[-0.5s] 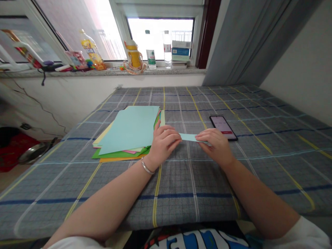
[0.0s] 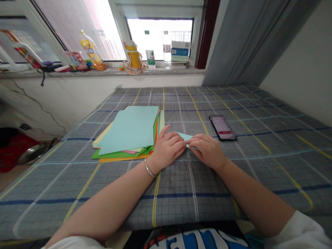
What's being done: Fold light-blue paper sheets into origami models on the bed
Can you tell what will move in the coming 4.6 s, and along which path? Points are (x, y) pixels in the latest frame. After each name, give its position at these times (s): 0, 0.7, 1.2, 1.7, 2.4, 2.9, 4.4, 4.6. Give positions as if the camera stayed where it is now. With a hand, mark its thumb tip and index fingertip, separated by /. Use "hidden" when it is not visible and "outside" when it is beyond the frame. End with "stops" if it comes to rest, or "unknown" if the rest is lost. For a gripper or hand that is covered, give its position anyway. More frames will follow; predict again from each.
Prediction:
light-blue folded paper sheet: (187, 138) (186, 138) (188, 139) (187, 135) (187, 134) (187, 126) (192, 142) (188, 141)
left hand: (186, 145)/(185, 147) (181, 141)/(179, 143) (177, 139)/(175, 141) (175, 139)/(172, 139) (169, 129)/(175, 140) (172, 133)/(173, 139) (179, 146)/(179, 147) (177, 143)/(178, 137)
right hand: (189, 148)/(188, 149) (193, 143)/(195, 145) (199, 137)/(200, 139) (205, 134)/(206, 136) (202, 137)/(203, 139) (198, 139)/(199, 140) (204, 138)/(205, 142) (201, 143)/(198, 144)

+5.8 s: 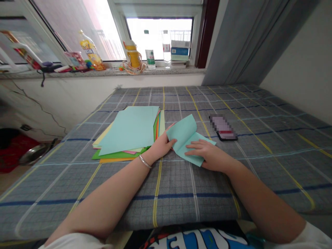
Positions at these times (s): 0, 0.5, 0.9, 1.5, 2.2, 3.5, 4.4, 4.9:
left hand: (177, 139)/(175, 124) (177, 143)/(178, 128) (180, 162)/(184, 141) (176, 153)/(182, 143) (180, 159)/(186, 154) (175, 159)/(180, 155) (179, 161)/(184, 153) (180, 162)/(184, 153)
right hand: (200, 159)/(185, 155) (193, 153)/(194, 158) (193, 152)/(200, 156) (194, 145)/(204, 148) (195, 144)/(198, 145) (194, 147)/(197, 144) (195, 144)/(195, 142) (196, 144)/(195, 143)

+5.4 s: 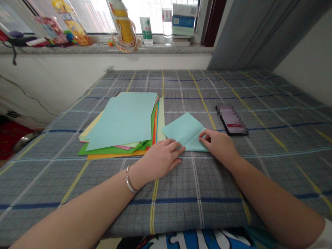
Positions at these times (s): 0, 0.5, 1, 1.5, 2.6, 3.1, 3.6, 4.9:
left hand: (181, 161)/(185, 149) (184, 161)/(189, 147) (184, 161)/(189, 147) (174, 158)/(180, 153) (178, 156)/(179, 156) (185, 163)/(191, 148) (182, 162)/(190, 150) (180, 161)/(184, 154)
right hand: (200, 139)/(201, 139) (200, 138)/(201, 139) (196, 141)/(193, 138) (194, 144)/(194, 140) (194, 143)/(200, 139) (194, 143)/(197, 139) (191, 148)/(195, 139) (205, 152)/(211, 140)

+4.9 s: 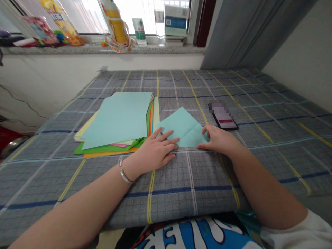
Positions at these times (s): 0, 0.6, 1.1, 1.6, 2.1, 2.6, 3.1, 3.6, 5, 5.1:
light-blue folded paper sheet: (185, 129) (185, 130) (186, 130) (184, 129) (183, 124) (182, 124) (183, 124) (182, 123) (186, 122) (186, 122)
left hand: (176, 156)/(179, 149) (171, 151)/(176, 150) (170, 148)/(172, 146) (179, 146)/(182, 143) (186, 139)/(182, 139) (183, 137)/(179, 138) (180, 136)/(179, 138) (181, 136)/(180, 138) (175, 133)/(175, 134) (174, 133)/(174, 134)
right hand: (199, 147)/(204, 135) (211, 147)/(216, 140) (217, 149)/(217, 140) (195, 151)/(191, 142) (188, 139)/(188, 140) (199, 133)/(198, 136) (218, 126)/(216, 128) (193, 136)/(195, 138) (205, 129)/(206, 131) (205, 128)/(207, 131)

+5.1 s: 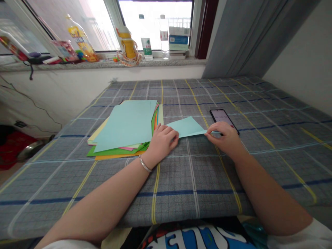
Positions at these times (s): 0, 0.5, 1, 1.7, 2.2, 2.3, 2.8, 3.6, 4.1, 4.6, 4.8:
light-blue folded paper sheet: (188, 127) (190, 124) (185, 129) (176, 114) (188, 126) (188, 129) (188, 136) (190, 136) (191, 138) (188, 136) (188, 135)
left hand: (177, 138)/(177, 139) (181, 139)/(182, 129) (181, 137)/(179, 139) (170, 124)/(165, 126) (177, 130)/(162, 117) (177, 132)/(158, 117) (176, 142)/(175, 124) (179, 150)/(187, 141) (179, 150)/(188, 145) (179, 151)/(185, 135) (181, 146)/(185, 136)
right hand: (206, 133)/(208, 135) (204, 135)/(206, 137) (200, 140)/(200, 143) (193, 136)/(196, 124) (198, 132)/(196, 128) (199, 134)/(199, 130) (202, 146)/(207, 124) (213, 148)/(201, 142) (203, 152)/(199, 152) (195, 139)/(196, 139) (193, 137)/(194, 135)

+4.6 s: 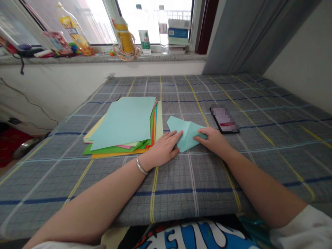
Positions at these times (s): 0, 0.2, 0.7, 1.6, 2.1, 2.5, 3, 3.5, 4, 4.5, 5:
left hand: (178, 149)/(184, 133) (180, 144)/(184, 134) (183, 145)/(184, 132) (182, 144)/(183, 133) (182, 146)/(184, 134) (182, 146)/(186, 135) (180, 148)/(185, 135) (181, 150)/(184, 136) (181, 147)/(188, 140) (179, 148)/(185, 136) (183, 146)/(185, 135)
right hand: (194, 137)/(196, 136) (192, 135)/(193, 133) (191, 134)/(194, 133) (193, 134)/(197, 136) (194, 134)/(197, 136) (193, 134)/(197, 135) (193, 134)/(197, 135) (202, 150)/(196, 150) (205, 153)/(205, 154) (194, 133)/(196, 135) (194, 131)/(197, 134)

